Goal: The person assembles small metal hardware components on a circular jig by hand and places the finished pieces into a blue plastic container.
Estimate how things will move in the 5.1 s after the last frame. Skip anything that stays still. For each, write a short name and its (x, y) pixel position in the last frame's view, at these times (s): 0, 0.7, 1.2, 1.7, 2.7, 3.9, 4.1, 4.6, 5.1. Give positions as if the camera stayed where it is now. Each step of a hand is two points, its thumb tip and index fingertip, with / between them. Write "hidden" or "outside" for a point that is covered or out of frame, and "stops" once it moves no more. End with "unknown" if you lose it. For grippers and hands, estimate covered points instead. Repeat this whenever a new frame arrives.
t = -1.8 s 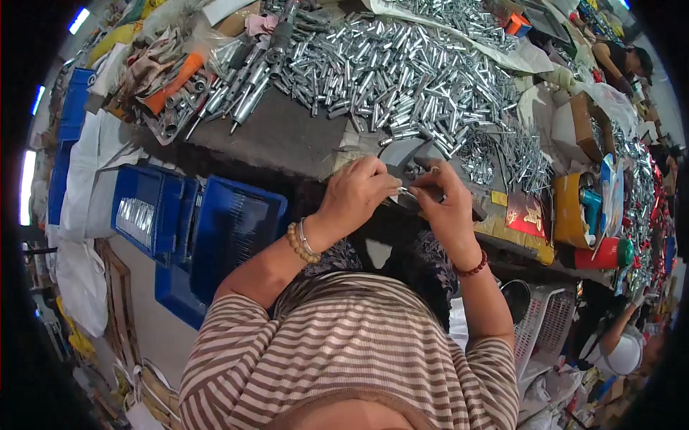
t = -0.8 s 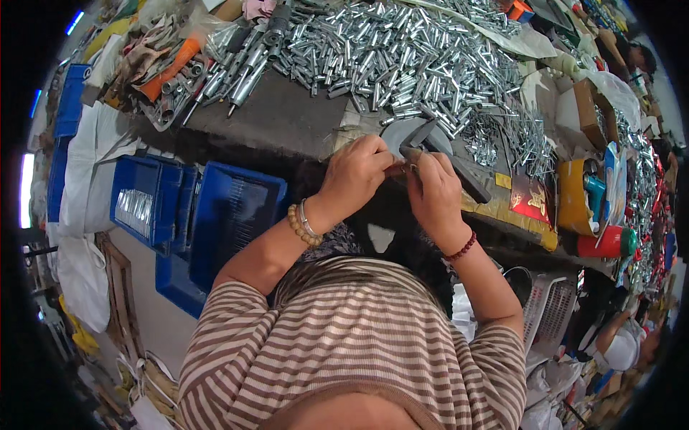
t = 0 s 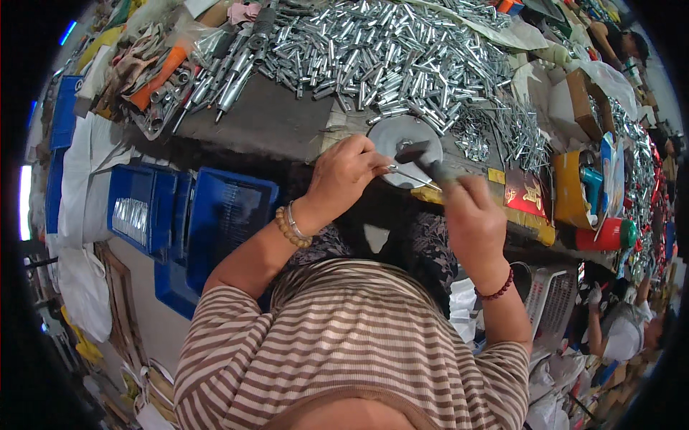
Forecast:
chrome socket with thin rod: (403, 173) (400, 174) (387, 177) (289, 173) hidden hidden hidden hidden hidden
left hand: (382, 171)/(385, 161) (379, 174)/(384, 163) (377, 181)/(374, 150) (289, 175)/(276, 159) (230, 242)/(230, 241) (373, 154)/(375, 145) (387, 174)/(388, 164) (380, 170)/(381, 160) (377, 172)/(381, 161)
right hand: (447, 198)/(437, 180) (444, 180)/(435, 159) (395, 221)/(407, 217) (373, 230)/(372, 209) (361, 242)/(360, 230) (495, 143)/(501, 132) (503, 150)/(505, 138) (428, 190)/(430, 183) (429, 185)/(431, 178)

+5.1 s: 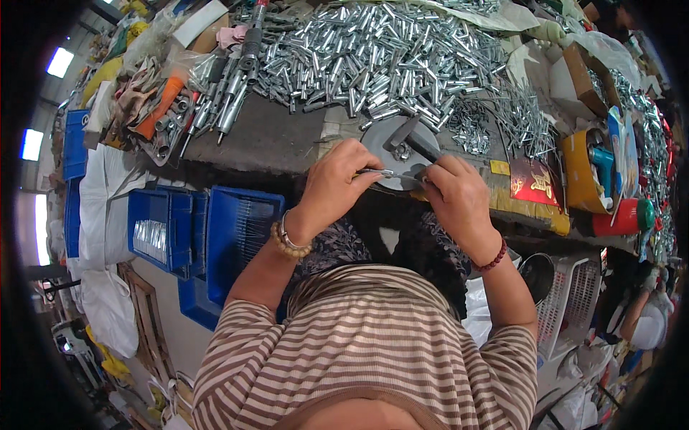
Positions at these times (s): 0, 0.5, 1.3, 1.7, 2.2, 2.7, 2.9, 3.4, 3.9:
small chrome socket: (382, 172) (385, 172) (382, 175) (389, 171) (383, 176) (386, 170) (368, 178) (377, 168) (392, 169)
left hand: (375, 176)/(378, 165) (375, 175)/(378, 167) (372, 176)/(375, 168) (378, 173)/(381, 165) (375, 179)/(377, 173) (377, 171)/(377, 167) (360, 179)/(359, 174) (369, 172)/(367, 166) (379, 171)/(379, 165)
right hand: (429, 184)/(430, 177) (423, 179)/(424, 172) (489, 132)/(494, 127) (468, 135)/(474, 127) (510, 158)/(519, 157) (497, 147)/(501, 145) (475, 147)/(479, 144) (479, 146)/(488, 140) (439, 164)/(446, 157)

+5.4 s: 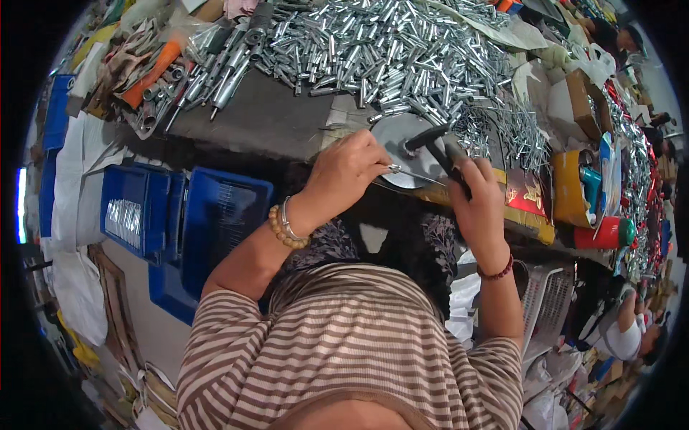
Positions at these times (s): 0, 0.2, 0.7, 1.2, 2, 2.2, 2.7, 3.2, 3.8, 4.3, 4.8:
dark metal hammer: (442, 160) (433, 177) (435, 167) (441, 158) stops
small chrome socket: (392, 168) (390, 166) (393, 166) (396, 175) (257, 176) (212, 237) hidden hidden hidden hidden hidden
thin metal rod: (423, 177) (421, 176) (416, 174) (405, 193) (278, 210) hidden hidden hidden hidden hidden hidden
small chrome socket: hidden hidden hidden hidden hidden hidden hidden hidden (327, 96) (376, 134) (393, 166)
left hand: (385, 169)/(385, 163) (382, 167)/(386, 161) (383, 168)/(386, 160) (381, 171)/(387, 159) (265, 189)/(255, 177) (214, 236)/(213, 238) (225, 257)/(223, 258) (200, 205)/(199, 206) (325, 99)/(321, 90) (373, 129)/(375, 123) (382, 167)/(386, 156)
right hand: (453, 180)/(454, 158) (449, 198)/(440, 182) (444, 193)/(440, 175) (413, 209)/(425, 203) (389, 225)/(392, 199) (385, 223)/(385, 203) (377, 225)/(374, 210) (363, 237)/(363, 227) (428, 225)/(434, 213) (499, 149)/(505, 148) (436, 187)/(435, 181)

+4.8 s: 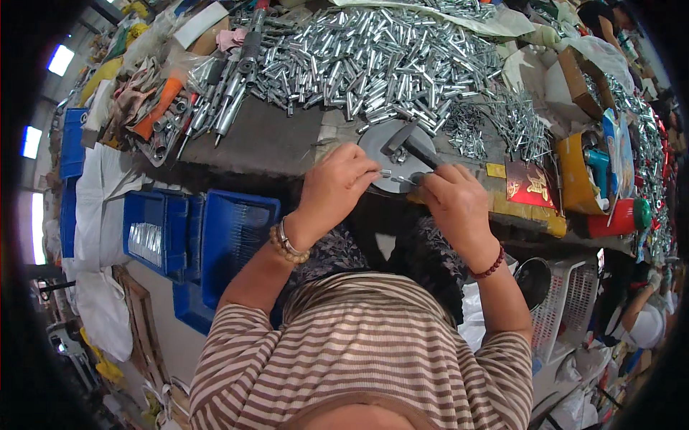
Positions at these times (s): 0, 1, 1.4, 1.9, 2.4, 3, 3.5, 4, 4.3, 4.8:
right hand: (429, 190)/(427, 183) (420, 182)/(420, 179) (414, 183)/(413, 176) (489, 165)/(496, 157) (480, 156)/(487, 152) (403, 175)/(403, 167) (397, 177)/(395, 171) (394, 176)/(393, 170) (398, 174)/(395, 169) (438, 165)/(441, 149)

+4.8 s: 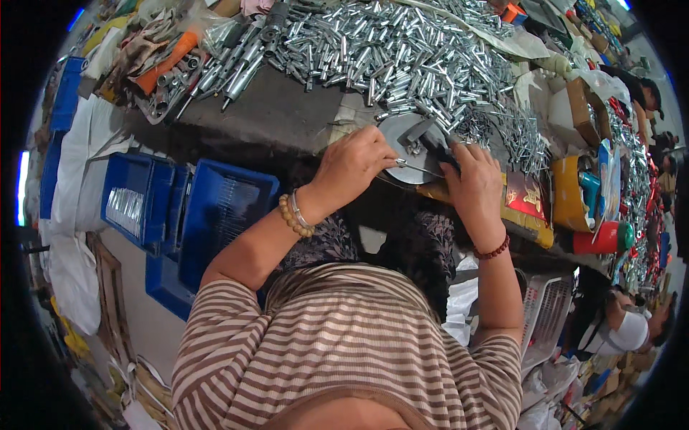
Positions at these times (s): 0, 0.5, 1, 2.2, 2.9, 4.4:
dark metal hammer: (441, 154) (437, 172) (460, 149) (472, 155) stops
small chrome socket: (398, 162) (391, 162) (396, 164) (388, 149) (387, 167) (389, 196)
thin metal rod: (424, 171) (426, 169) (428, 167) (412, 200) (397, 187) (432, 186)
left hand: (390, 164)/(389, 159) (384, 163)/(391, 154) (386, 164)/(395, 154) (383, 153)/(389, 149) (374, 169)/(384, 161) (377, 198)/(386, 186)
right hand: (447, 163)/(452, 148) (448, 194)/(446, 177) (462, 167)/(463, 145) (412, 183)/(412, 171) (405, 206)/(404, 190) (449, 181)/(443, 173)

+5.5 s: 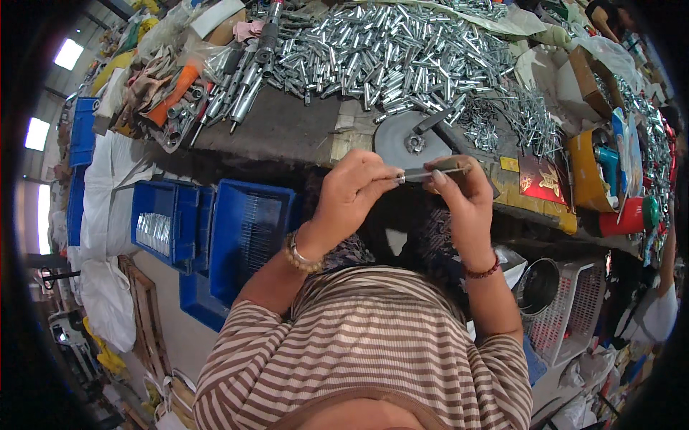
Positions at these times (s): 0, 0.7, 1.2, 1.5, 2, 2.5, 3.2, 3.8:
dark metal hammer: (453, 140) (449, 137) (444, 155) (441, 155) (443, 148) (447, 154) stops
small chrome socket: (398, 176) (398, 158) (398, 159) (400, 160) (399, 162) (397, 164) hidden hidden
thin metal rod: (434, 173) (428, 164) (428, 164) (428, 165) (420, 177) (402, 199) hidden hidden
left hand: (392, 184)/(397, 172) (393, 162)/(391, 154) (388, 161)/(391, 153) (390, 162)/(392, 154) (389, 161)/(393, 154) (384, 177)/(375, 148) (258, 235)/(249, 230) (251, 269)/(249, 271)
right hand: (441, 173)/(443, 165) (463, 159)/(465, 138) (453, 187)/(452, 161) (454, 181)/(450, 161) (437, 187)/(444, 178) (401, 216)/(404, 211) (393, 222)/(390, 198) (389, 225)/(385, 211)

